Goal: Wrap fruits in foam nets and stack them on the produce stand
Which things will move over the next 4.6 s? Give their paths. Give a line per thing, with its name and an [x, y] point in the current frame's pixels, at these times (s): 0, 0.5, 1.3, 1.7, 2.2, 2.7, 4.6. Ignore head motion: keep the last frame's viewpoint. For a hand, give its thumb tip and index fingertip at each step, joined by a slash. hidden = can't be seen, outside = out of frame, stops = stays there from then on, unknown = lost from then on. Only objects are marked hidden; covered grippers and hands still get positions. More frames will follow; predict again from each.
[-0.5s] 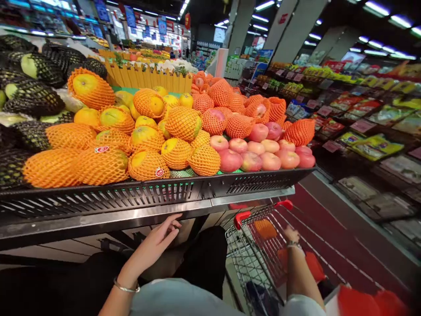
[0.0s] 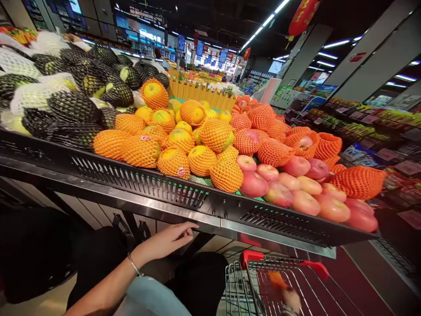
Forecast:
orange foam net: [278, 281] [239, 251] [159, 189] [158, 210] [191, 223] [206, 224] [177, 199]
left hand: [191, 236]/[200, 228] [161, 220]/[171, 216] [129, 202]/[135, 203] [61, 204]/[128, 189] [146, 121]/[147, 112] [145, 120]/[148, 99] [115, 179]/[133, 161]

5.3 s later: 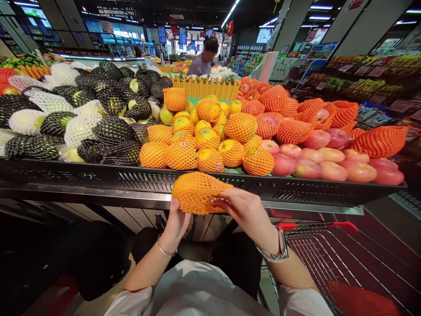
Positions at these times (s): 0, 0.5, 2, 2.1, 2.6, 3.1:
orange foam net: [203, 194] [202, 198] [197, 204] [191, 209] [195, 213] [138, 118]
yellow papaya: [195, 192] [199, 197] [197, 204] [192, 209] [197, 214] [134, 118]
left hand: [181, 194]/[187, 183] [184, 197]/[190, 190] [180, 206]/[194, 196] [174, 209]/[192, 197] [175, 214]/[195, 204] [155, 119]/[126, 92]

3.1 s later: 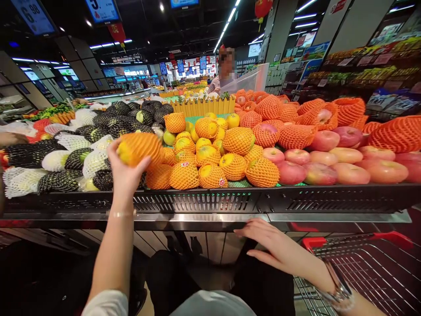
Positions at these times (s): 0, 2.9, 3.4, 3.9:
orange foam net: [141, 149] [165, 140] stops
yellow papaya: [138, 149] [165, 140] stops
orange foam net: hidden [288, 215] [238, 241] [235, 244]
left hand: [156, 148]/[130, 128] [216, 240]/[223, 232] [225, 240]/[225, 236] [231, 246]/[231, 249]
right hand: [249, 251]/[236, 236] [293, 226]/[304, 204] [250, 241]/[242, 241] [242, 248]/[240, 253]

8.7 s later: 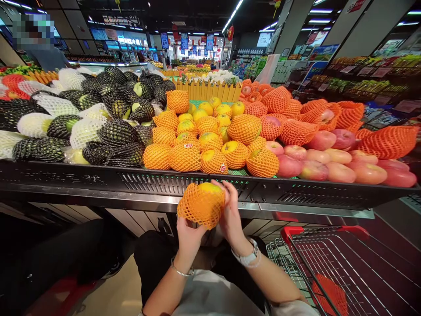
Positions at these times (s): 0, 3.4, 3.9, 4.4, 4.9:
orange foam net: [200, 205] [176, 120] [176, 120] [176, 120] hidden
yellow-green papaya: [205, 203] [176, 120] [176, 120] [176, 120] hidden
red-orange foam net: [330, 295] [351, 195] [208, 207] [218, 211] [315, 269]
left hand: [211, 215]/[194, 203] [203, 231]/[210, 234] [187, 212]/[189, 206] [196, 218]/[199, 215] [223, 217]/[223, 212]
right hand: [224, 205]/[222, 185] [327, 194]/[338, 189] [226, 227]/[217, 233] [239, 225]/[244, 218] [333, 279]/[343, 281]

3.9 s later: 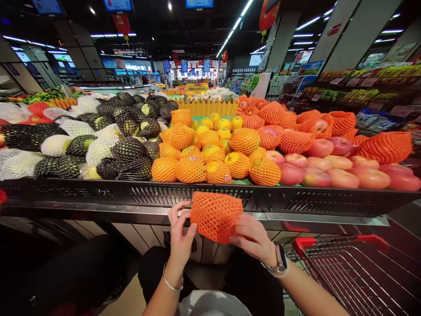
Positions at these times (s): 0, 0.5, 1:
red-orange foam net: [216, 217] [227, 221] [338, 286]
left hand: [196, 222]/[197, 216] [204, 229]/[207, 226] [231, 228]/[230, 223]
right hand: [235, 236]/[226, 242] [248, 234]/[252, 227] [356, 296]/[368, 298]

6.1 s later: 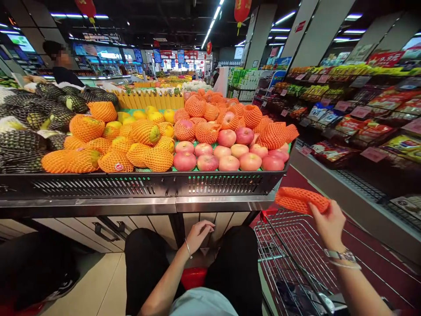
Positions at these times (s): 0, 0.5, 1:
red-orange foam net: [301, 200] [230, 208] [221, 211]
left hand: [210, 224]/[214, 226] [219, 215]/[216, 206] [218, 221]/[222, 221]
right hand: [307, 203]/[315, 207] [243, 210]/[248, 206] [238, 209]/[240, 212]

